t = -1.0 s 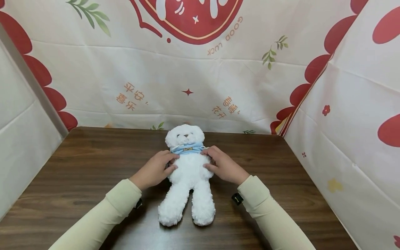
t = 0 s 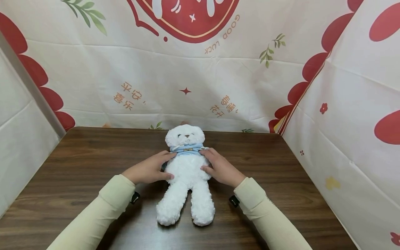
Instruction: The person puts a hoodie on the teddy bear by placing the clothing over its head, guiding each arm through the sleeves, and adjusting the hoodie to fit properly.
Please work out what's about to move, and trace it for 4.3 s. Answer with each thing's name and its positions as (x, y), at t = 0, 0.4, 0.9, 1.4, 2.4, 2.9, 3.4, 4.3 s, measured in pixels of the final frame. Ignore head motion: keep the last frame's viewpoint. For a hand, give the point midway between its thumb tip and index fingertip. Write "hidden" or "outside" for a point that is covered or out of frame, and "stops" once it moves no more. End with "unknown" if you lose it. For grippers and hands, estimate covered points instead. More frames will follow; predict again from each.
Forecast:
light blue toy hoodie: (187, 149) (189, 157) (188, 160) (188, 160) stops
left hand: (182, 164) (184, 173) (182, 173) (181, 168) (179, 171) (196, 164) stops
right hand: (206, 161) (207, 167) (210, 171) (214, 170) (216, 172) (213, 157) (209, 162) (211, 161)

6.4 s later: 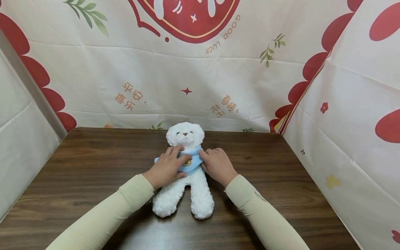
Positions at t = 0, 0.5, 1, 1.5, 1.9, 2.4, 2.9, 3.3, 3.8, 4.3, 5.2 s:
right hand: (209, 159) (226, 154) (218, 163) (215, 157) (214, 160) (212, 159) (210, 161) (216, 158) (216, 152) (211, 158) (210, 162)

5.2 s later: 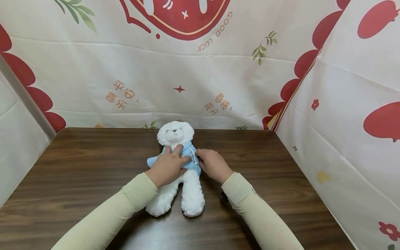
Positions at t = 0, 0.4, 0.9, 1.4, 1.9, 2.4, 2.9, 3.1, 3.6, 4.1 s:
right hand: (203, 161) (207, 160) (213, 154) (208, 157) (205, 155) (209, 154) (209, 150) (209, 154) (207, 159) (206, 156)

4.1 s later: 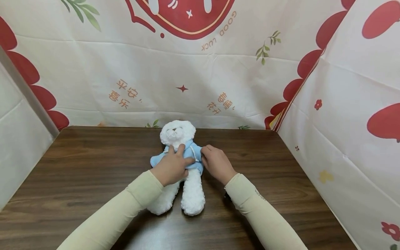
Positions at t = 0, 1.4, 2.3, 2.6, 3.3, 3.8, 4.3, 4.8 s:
left hand: (197, 165) (200, 168) (191, 152) (191, 149) (180, 157) (181, 168) stops
right hand: (209, 156) (219, 154) (209, 154) (203, 155) (197, 158) (196, 160) stops

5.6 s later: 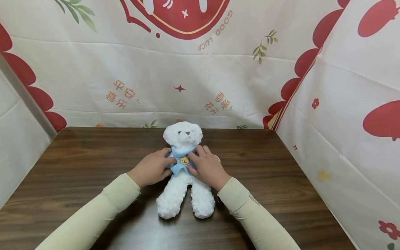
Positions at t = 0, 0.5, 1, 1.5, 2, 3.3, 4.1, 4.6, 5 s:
left hand: (180, 168) (178, 165) (181, 161) (177, 164) (158, 173) (167, 162) (172, 158) (176, 161) (176, 159)

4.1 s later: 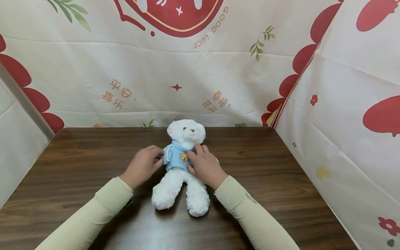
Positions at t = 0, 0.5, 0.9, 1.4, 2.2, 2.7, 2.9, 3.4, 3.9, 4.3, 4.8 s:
left hand: (170, 157) (173, 161) (174, 159) (171, 162) (156, 154) (160, 163) (163, 164) (157, 162) (153, 156) (154, 159) (152, 162)
right hand: (195, 162) (191, 158) (189, 157) (187, 157) (185, 163) (184, 163) (184, 163) (185, 164) (184, 162) (199, 153) (209, 162)

